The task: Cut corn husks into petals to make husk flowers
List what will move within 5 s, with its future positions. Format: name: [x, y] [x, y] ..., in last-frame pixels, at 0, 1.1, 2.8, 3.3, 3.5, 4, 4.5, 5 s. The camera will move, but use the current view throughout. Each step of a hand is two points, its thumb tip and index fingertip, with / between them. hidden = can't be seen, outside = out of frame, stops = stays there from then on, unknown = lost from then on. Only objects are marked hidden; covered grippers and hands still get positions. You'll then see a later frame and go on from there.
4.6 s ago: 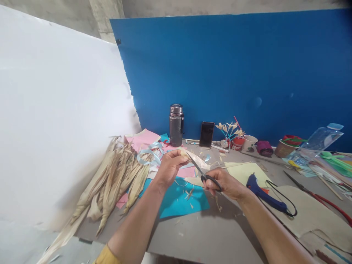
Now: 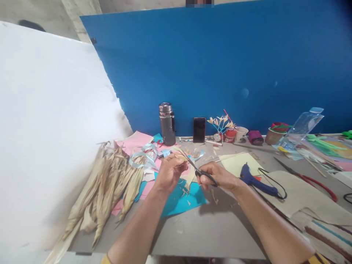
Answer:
black-handled scissors: [197, 171] [198, 177] [192, 180] [189, 181] [188, 178] [185, 172] [184, 186] [187, 187]
small corn husk petal: [180, 157] [179, 159] [194, 167] [193, 170] [193, 170] [161, 150] [187, 153] [193, 159]
left hand: [184, 161]/[184, 162] [183, 167]/[181, 166] [199, 171]/[196, 173] [195, 171]/[192, 172] [193, 171]/[189, 170] [170, 153]/[167, 155] [191, 154]/[186, 156] [195, 160]/[192, 163]
right hand: [200, 180]/[202, 187] [201, 186]/[206, 192] [193, 181]/[197, 185] [192, 182]/[193, 184] unknown

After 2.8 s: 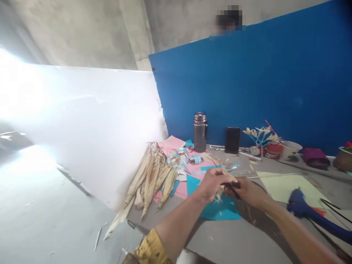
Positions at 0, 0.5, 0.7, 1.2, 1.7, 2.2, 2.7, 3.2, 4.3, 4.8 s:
black-handled scissors: [229, 186] [226, 186] [224, 183] [221, 178] [218, 190] [228, 188] stops
small corn husk petal: [229, 175] [227, 178] [226, 178] [197, 154] [222, 161] [227, 168] [230, 167] [231, 166] [235, 172] [236, 174]
left hand: [235, 180]/[231, 182] [229, 180]/[226, 180] [227, 179]/[222, 178] [205, 158]/[202, 159] [226, 161]/[220, 163] [230, 169]/[225, 171] [231, 169]/[227, 172] [231, 168]/[225, 170] [238, 174]/[235, 178] [238, 174]/[236, 178]

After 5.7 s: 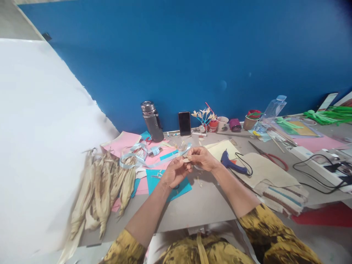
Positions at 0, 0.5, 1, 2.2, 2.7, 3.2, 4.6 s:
small corn husk petal: [186, 160] [185, 158] [184, 159] [182, 154] [182, 155] [180, 154] [201, 133]
left hand: [183, 160]/[185, 162] [186, 161]/[187, 162] [189, 162]/[186, 162] [182, 155]/[180, 157] [184, 158]/[180, 156] [183, 157]/[176, 153] [199, 138]/[198, 136]
right hand: [189, 158]/[190, 157] [188, 158]/[189, 158] [187, 158]/[189, 158] [183, 154]/[186, 157] [183, 155]/[186, 156] [181, 156]/[184, 158] [210, 175]/[211, 179]

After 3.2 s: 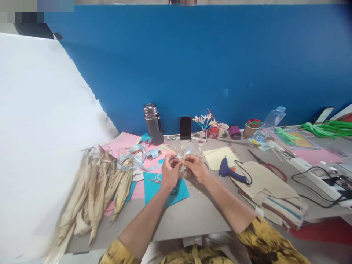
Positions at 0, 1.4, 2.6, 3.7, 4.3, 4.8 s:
small corn husk petal: [180, 159] [202, 139] [202, 143] stops
left hand: [182, 162]/[175, 157] [199, 144]/[198, 141] [196, 146]/[199, 147] [179, 138]/[181, 139] [206, 200]/[204, 203] [175, 171]/[174, 173]
right hand: [181, 161]/[184, 163] [209, 183]/[210, 187] [206, 209]/[203, 211] [210, 200]/[204, 202] [201, 199]/[203, 207] [199, 212]/[201, 218]

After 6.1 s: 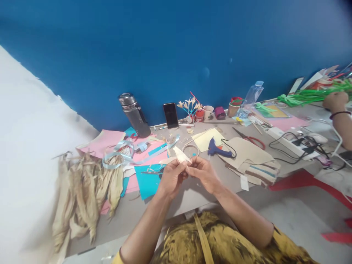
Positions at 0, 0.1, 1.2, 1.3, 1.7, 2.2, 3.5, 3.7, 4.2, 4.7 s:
black-handled scissors: [158, 172] [158, 172] [158, 172] [158, 172] [158, 172] [161, 176] [185, 178] [186, 181] [189, 182] [187, 185]
pale corn husk piece: [183, 157] [182, 159] [177, 167] [177, 168] [164, 167] [144, 174] [159, 159] [163, 160] [163, 158] [166, 156]
left hand: [189, 163]/[188, 166] [190, 165]/[189, 168] [185, 168]/[179, 177] [184, 168]/[179, 177] [168, 165]/[167, 173] [150, 174]/[149, 180] [160, 158]/[159, 162] [161, 159]/[160, 163] [167, 163]/[166, 162] [171, 162]/[165, 161]
right hand: [186, 169]/[189, 169] [188, 171]/[190, 170] [192, 175]/[191, 168] [190, 176]/[191, 170] [187, 168]/[189, 167] [167, 178]/[168, 175] [182, 189]/[186, 186] [186, 191]/[184, 190] [190, 192]/[192, 194] [187, 193]/[193, 197]

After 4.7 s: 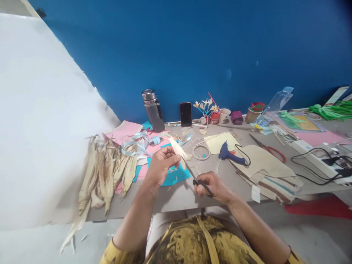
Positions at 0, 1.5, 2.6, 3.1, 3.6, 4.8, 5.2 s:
black-handled scissors: [195, 180] [192, 178] [193, 180] [192, 181] [192, 180] [204, 163] [209, 162]
pale corn husk piece: [178, 150] [182, 151] [179, 157] [178, 159] [177, 161] [189, 171] [192, 172]
left hand: [182, 157]/[177, 155] [184, 163]/[181, 167] [180, 164]/[177, 168] [179, 165]/[175, 168] [179, 164]/[174, 169] [190, 170]/[186, 173] [190, 170]/[191, 180]
right hand: [195, 189]/[199, 195] [188, 185]/[194, 193] [189, 188]/[197, 195] [188, 189]/[197, 196] [190, 188]/[195, 196] [195, 169]/[195, 165] [198, 169]/[198, 166]

